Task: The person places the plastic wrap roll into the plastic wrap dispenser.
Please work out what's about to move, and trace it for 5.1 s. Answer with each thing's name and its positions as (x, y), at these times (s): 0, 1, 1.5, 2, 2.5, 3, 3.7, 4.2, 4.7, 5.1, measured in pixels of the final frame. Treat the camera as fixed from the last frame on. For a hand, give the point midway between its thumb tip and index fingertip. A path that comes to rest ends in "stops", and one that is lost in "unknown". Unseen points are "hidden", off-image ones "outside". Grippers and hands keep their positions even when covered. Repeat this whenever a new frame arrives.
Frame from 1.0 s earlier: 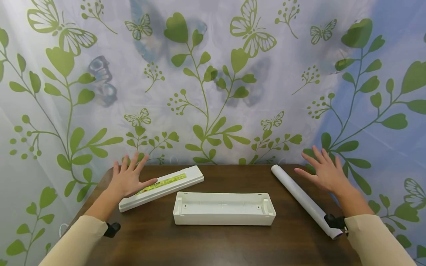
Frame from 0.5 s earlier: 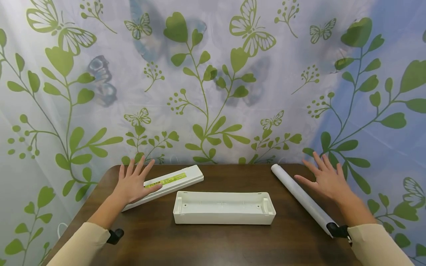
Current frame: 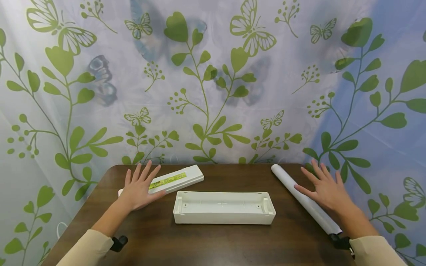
right hand: (303, 177) (307, 194) (311, 198) (313, 200) (315, 201) (316, 204) (314, 205) stops

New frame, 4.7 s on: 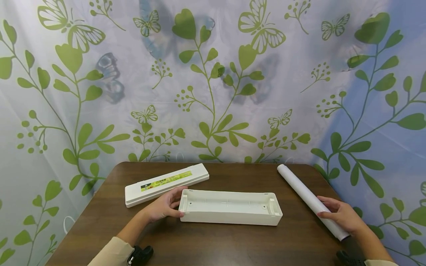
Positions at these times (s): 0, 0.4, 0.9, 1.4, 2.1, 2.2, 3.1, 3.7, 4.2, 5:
white plastic wrap roll: (312, 202) (310, 202) (307, 199) (299, 194) (286, 189) (284, 190) (265, 193) (256, 193) (248, 195) (238, 198)
right hand: (322, 207) (320, 207) (316, 204) (310, 200) (298, 196) (297, 197) (280, 200) (272, 200) (267, 199) (258, 201)

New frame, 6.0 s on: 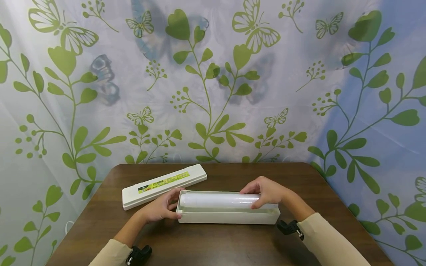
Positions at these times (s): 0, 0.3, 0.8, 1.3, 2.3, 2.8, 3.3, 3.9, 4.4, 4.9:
right hand: (248, 203) (248, 204) (246, 204) (247, 204) (248, 206) (248, 205) (252, 199) (261, 193) (274, 193) (277, 196)

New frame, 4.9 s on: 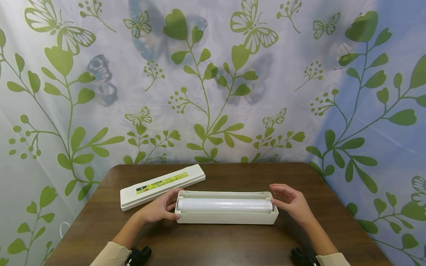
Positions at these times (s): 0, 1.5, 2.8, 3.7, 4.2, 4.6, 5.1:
left hand: (184, 204) (183, 204) (168, 201) (152, 199) (136, 195) (130, 191) (132, 194)
right hand: (276, 196) (274, 204) stops

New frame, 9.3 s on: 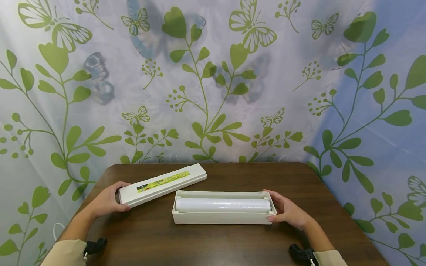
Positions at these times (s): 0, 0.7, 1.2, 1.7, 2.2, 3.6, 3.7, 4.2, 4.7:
white dispenser lid with yellow-green label: (164, 185) (166, 183) (165, 181) (165, 181) (167, 179) (179, 180) (180, 180) (183, 180) (188, 180)
left hand: (134, 197) (136, 195) (136, 194) (136, 194) (136, 194) (145, 193) (145, 192) (147, 191) (152, 190)
right hand: (269, 205) (269, 205) (269, 205) (269, 205) (270, 205) (262, 188) (261, 186) (251, 182) (245, 181)

